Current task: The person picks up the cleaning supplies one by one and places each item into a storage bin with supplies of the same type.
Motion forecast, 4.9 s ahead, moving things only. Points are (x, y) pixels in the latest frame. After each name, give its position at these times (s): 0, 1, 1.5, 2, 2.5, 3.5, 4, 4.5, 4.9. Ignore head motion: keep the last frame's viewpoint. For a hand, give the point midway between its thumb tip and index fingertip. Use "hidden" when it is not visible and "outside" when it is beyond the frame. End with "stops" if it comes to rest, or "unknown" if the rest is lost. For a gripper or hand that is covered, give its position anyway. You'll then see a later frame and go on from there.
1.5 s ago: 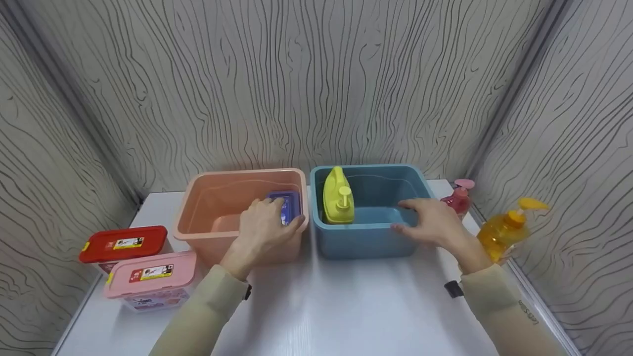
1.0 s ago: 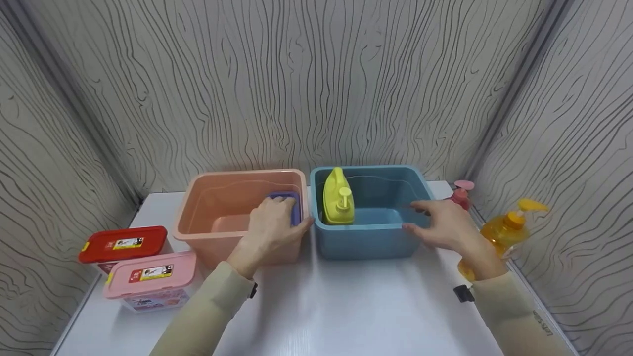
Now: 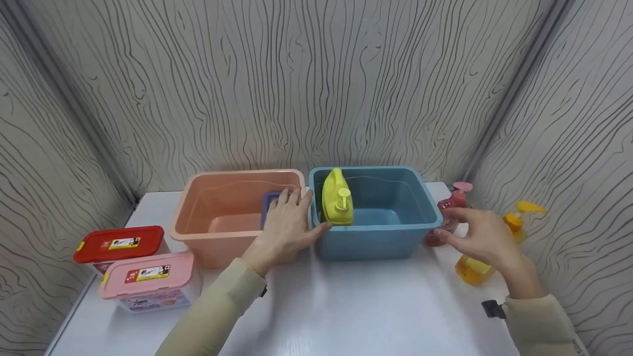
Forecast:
orange dish soap pump bottle: (492, 248) (492, 248) (492, 248) (492, 248) (485, 246) (481, 244) stops
right hand: (447, 230) (488, 234) (511, 239) (520, 234) (515, 230) (512, 229) stops

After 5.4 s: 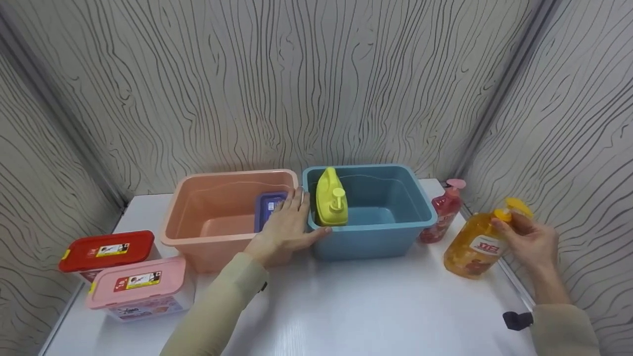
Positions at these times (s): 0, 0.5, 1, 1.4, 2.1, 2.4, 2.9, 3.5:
orange dish soap pump bottle: (477, 243) (480, 244) (477, 238) (476, 230) (474, 219) (471, 211) (463, 194) (430, 181)
right hand: (506, 223) (511, 221) (509, 214) (509, 204) (505, 188) (499, 178) (488, 157) (452, 143)

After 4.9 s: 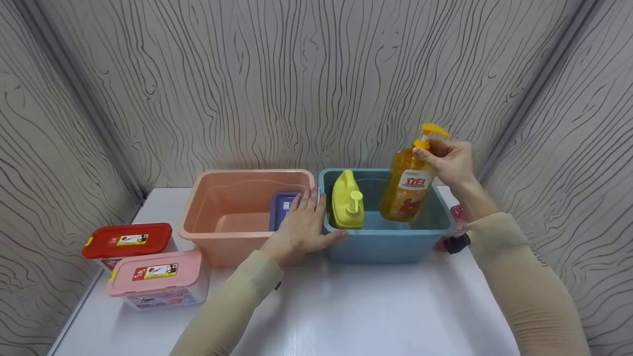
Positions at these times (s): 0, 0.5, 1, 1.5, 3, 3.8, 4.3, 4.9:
orange dish soap pump bottle: (408, 184) (395, 188) (387, 195) (384, 198) (380, 206) stops
right hand: (423, 154) (408, 160) (399, 170) (396, 175) (388, 191) (390, 193) (395, 194) (406, 192)

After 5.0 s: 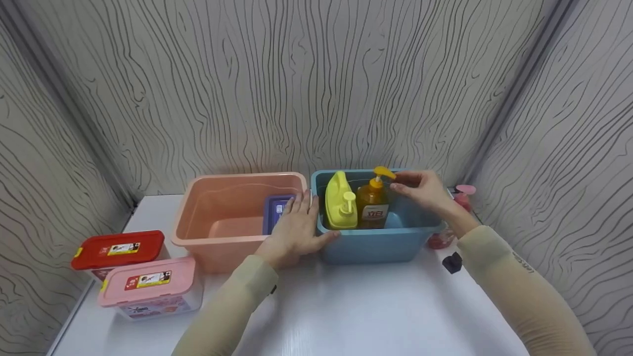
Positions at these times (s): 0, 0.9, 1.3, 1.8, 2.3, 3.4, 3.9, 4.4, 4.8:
right hand: (400, 190) (423, 193) (430, 194) (439, 199) (452, 205) (471, 209) stops

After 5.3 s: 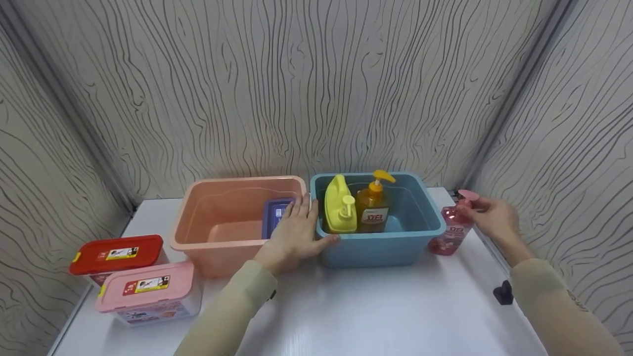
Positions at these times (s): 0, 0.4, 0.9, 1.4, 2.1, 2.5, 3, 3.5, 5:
pink soap pump bottle: (452, 228) (452, 229) (452, 229) (452, 231) (459, 223) (465, 219) (473, 212) (476, 206) (468, 188)
right hand: (473, 214) (470, 214) (468, 215) (470, 213) (479, 205) (486, 199) (497, 190) (500, 182) (488, 162)

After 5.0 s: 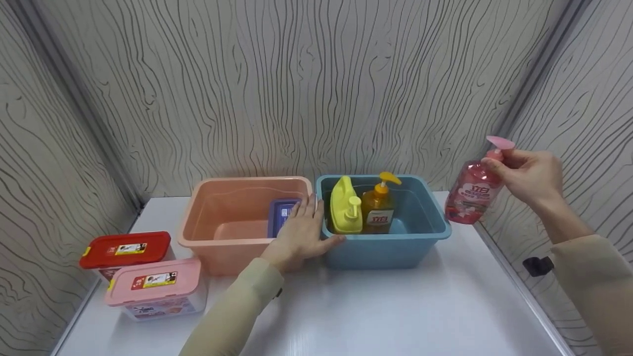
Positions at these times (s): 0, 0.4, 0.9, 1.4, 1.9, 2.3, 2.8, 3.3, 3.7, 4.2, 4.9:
pink soap pump bottle: (474, 191) (463, 188) (444, 194) (432, 201) (427, 208) (426, 212) (424, 215) (419, 219) (416, 220) (414, 223) (408, 224)
right hand: (495, 166) (484, 163) (462, 169) (448, 178) (442, 189) (439, 195) (436, 205) (431, 211) (427, 215) (424, 219) (417, 225)

